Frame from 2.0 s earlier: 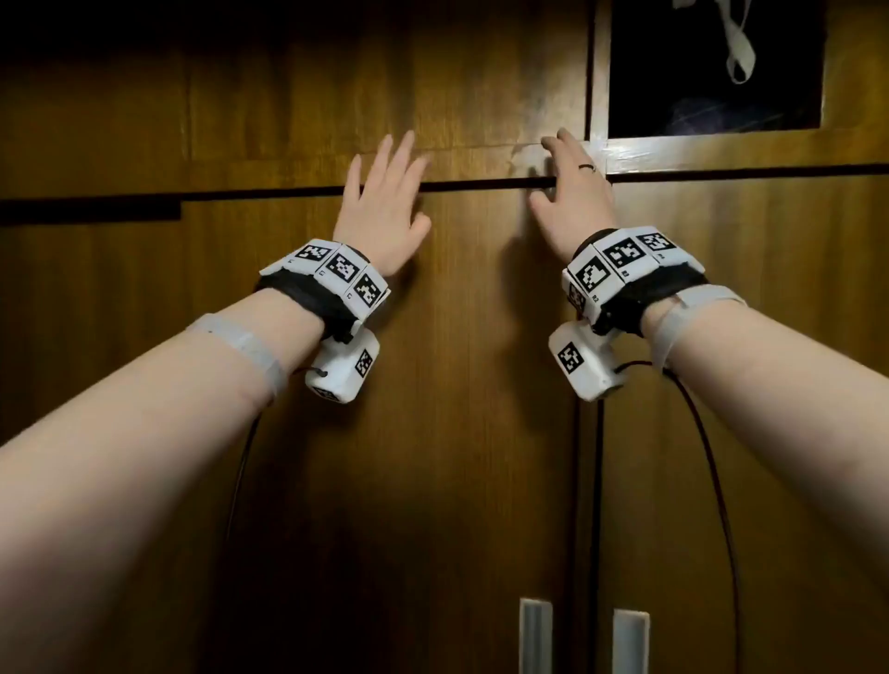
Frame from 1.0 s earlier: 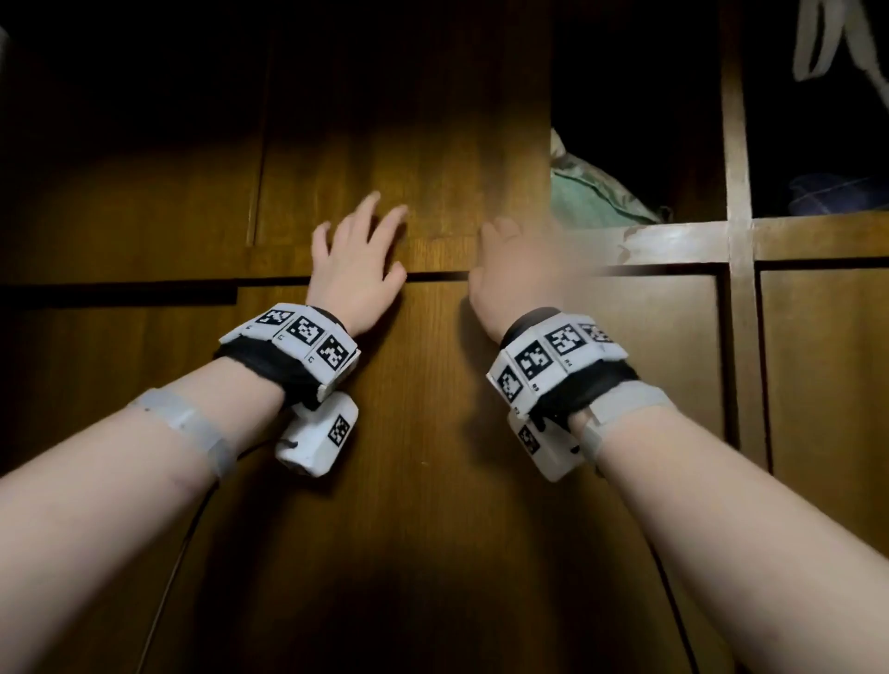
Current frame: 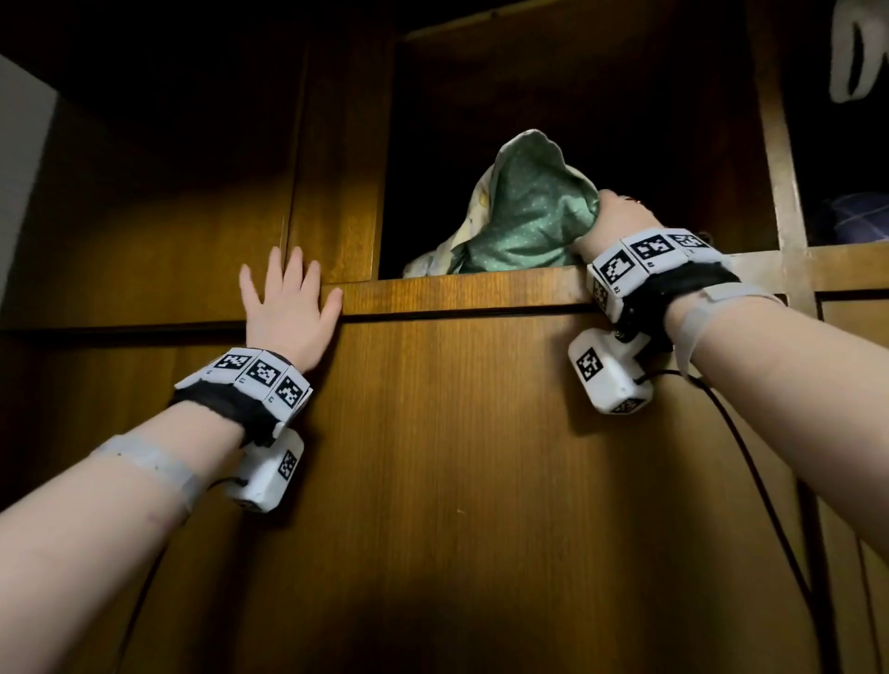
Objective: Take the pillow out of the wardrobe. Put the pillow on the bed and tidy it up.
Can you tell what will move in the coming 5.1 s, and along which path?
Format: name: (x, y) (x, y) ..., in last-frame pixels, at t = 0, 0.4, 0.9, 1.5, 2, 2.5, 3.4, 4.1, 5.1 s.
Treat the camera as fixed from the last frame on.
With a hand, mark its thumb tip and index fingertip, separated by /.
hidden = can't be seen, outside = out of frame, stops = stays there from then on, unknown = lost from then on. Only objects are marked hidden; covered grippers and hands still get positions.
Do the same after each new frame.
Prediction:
wooden sliding wardrobe door: (340, 156) (323, 163) (314, 112) (314, 112) (314, 112) (314, 112) (314, 112) (256, 184) (350, 183)
yellow floral pillow: (525, 220) (522, 224) (590, 205) (648, 310) (626, 390) (511, 398) outside (102, 621) (259, 669)
left hand: (336, 286)/(318, 256) (351, 278)/(335, 249) (442, 270)/(398, 207) (381, 513)/(343, 463) outside/(395, 596) (408, 313)/(329, 277) (145, 495)/(151, 526) (92, 465)/(106, 423) (247, 467)/(256, 423)
right hand: (585, 232)/(594, 210) (585, 226)/(577, 232) (454, 247)/(501, 258) (479, 594)/(540, 567) (700, 363)/(779, 271) (549, 326)/(714, 247) (490, 637)/(531, 532) (286, 325)/(303, 261) (371, 301)/(398, 259)

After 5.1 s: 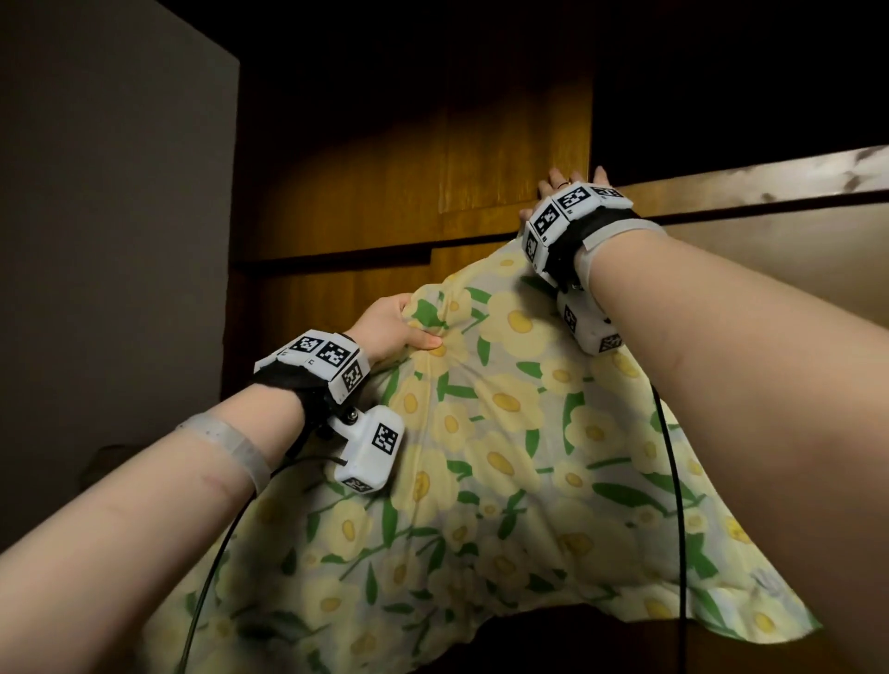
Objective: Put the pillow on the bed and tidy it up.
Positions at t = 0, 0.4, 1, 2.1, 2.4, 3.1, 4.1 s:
wooden sliding wardrobe door: (517, 108) (637, 48) outside hidden hidden hidden hidden
yellow floral pillow: (472, 472) (651, 495) (735, 533) hidden hidden hidden hidden
left hand: (443, 349)/(445, 318) (597, 342)/(588, 306) (674, 369)/(664, 338) unknown
right hand: (524, 219)/(546, 179) (697, 200)/(723, 168) (844, 176)/outside outside unknown

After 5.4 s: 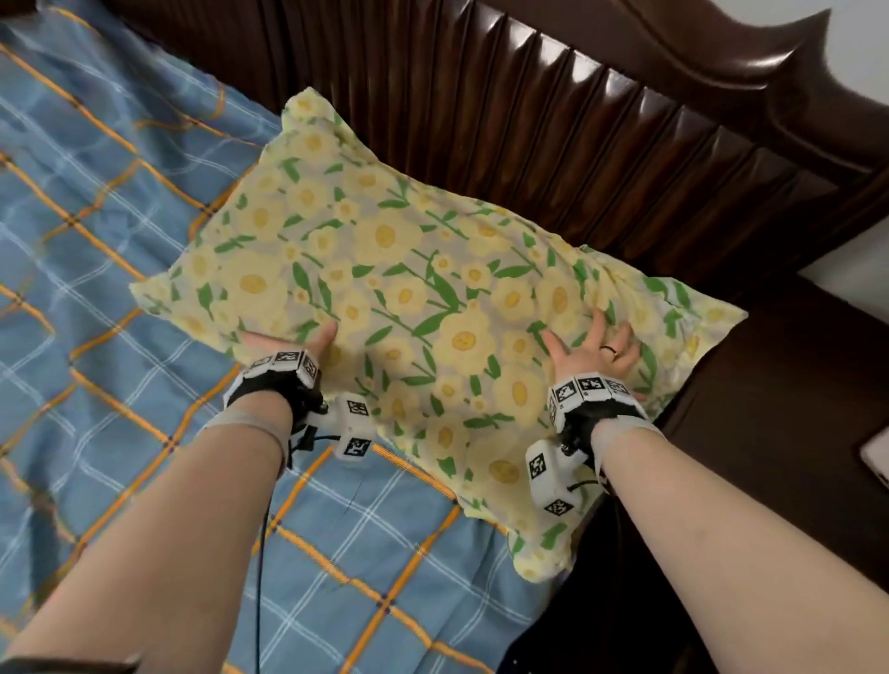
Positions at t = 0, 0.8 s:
left hand: (346, 312)/(261, 332) (351, 324)/(392, 275)
right hand: (545, 329)/(596, 310) (551, 347)/(554, 298)

